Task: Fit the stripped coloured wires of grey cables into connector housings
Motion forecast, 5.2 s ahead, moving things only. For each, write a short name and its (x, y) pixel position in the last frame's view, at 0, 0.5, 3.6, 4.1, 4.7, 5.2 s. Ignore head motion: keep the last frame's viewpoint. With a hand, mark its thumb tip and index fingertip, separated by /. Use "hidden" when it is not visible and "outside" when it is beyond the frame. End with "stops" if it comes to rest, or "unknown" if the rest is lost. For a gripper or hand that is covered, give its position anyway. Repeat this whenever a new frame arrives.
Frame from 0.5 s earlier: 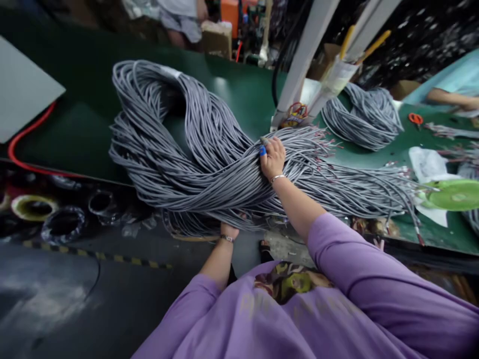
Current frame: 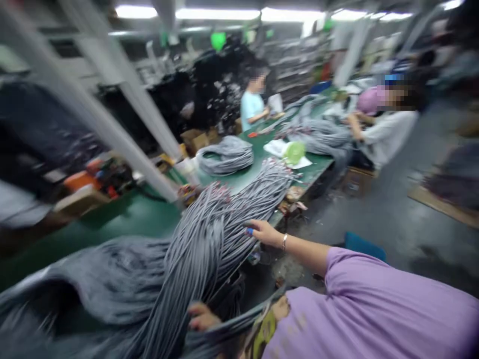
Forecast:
right hand: (248, 230)/(241, 225) (289, 237)/(284, 236) unknown

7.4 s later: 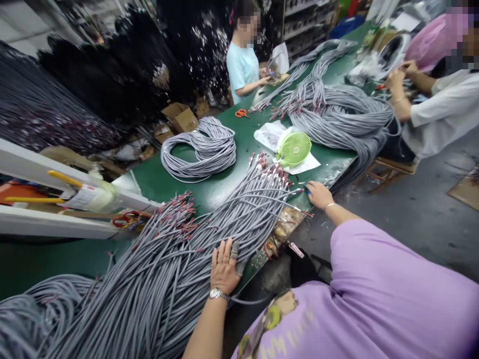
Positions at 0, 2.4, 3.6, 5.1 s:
single grey cable with stripped wires: (251, 302) hidden (263, 295) (309, 343)
right hand: (309, 194)/(305, 186) (309, 203)/(301, 199) (307, 199)/(301, 192) (305, 200)/(300, 195)

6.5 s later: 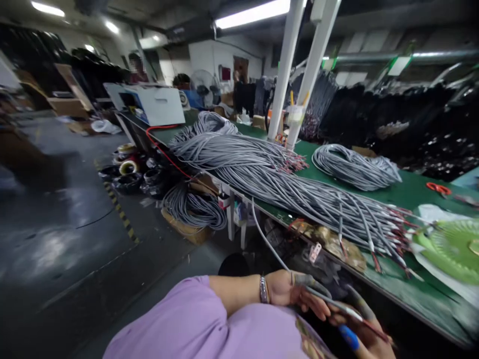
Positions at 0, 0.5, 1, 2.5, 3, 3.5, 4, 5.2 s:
single grey cable with stripped wires: (281, 261) (277, 264) (272, 264) (265, 248) (272, 242) (273, 240) (271, 236) (268, 242)
left hand: (312, 279)/(326, 309) (276, 276)/(277, 292) (312, 314)/(305, 304) (300, 273)/(295, 278) (310, 273)/(304, 281) (312, 267)/(305, 271) (311, 263)/(306, 269) (306, 275)/(299, 280)
right hand: (339, 317)/(333, 310) (331, 315)/(324, 307) (327, 311)/(321, 307) (307, 283)/(307, 289) (332, 260)/(317, 267) (323, 250)/(315, 259) (326, 242)/(308, 249) (315, 269)/(308, 271)

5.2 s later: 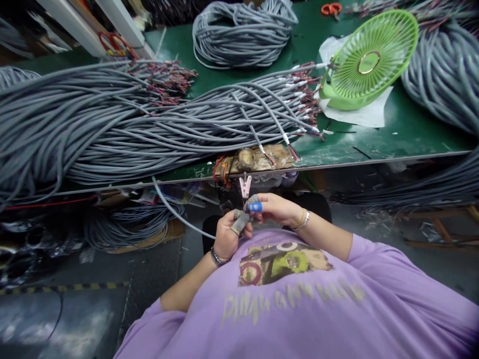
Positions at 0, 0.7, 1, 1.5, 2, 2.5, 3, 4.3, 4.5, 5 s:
left hand: (247, 216)/(247, 222) (245, 210)/(248, 216) (241, 215)/(245, 217) (247, 206)/(250, 213) (247, 206)/(249, 213) (243, 211)/(246, 216) (243, 207)/(245, 210) (248, 211)/(249, 217) (254, 215)/(253, 223) (241, 211)/(247, 217)
right hand: (250, 208)/(249, 209) (247, 205)/(251, 205) (255, 194)/(256, 201) (249, 169)/(241, 185) (251, 168)/(240, 185) (247, 175)/(237, 187) (247, 168)/(240, 183) (250, 210)/(250, 207) (248, 211)/(251, 209) (244, 207)/(249, 207)

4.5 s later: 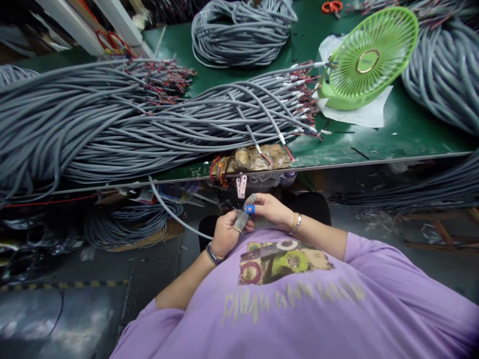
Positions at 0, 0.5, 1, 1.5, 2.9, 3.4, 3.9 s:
left hand: (250, 216)/(249, 223) (237, 212)/(243, 217) (232, 209)/(237, 213) (238, 212)/(242, 219) (238, 207)/(242, 212) (240, 207)/(243, 212) (242, 215)/(244, 220)
right hand: (243, 211)/(247, 210) (240, 207)/(245, 207) (240, 213)/(246, 212) (253, 176)/(245, 193) (246, 176)/(243, 188) (244, 168)/(236, 185) (245, 191)/(243, 203)

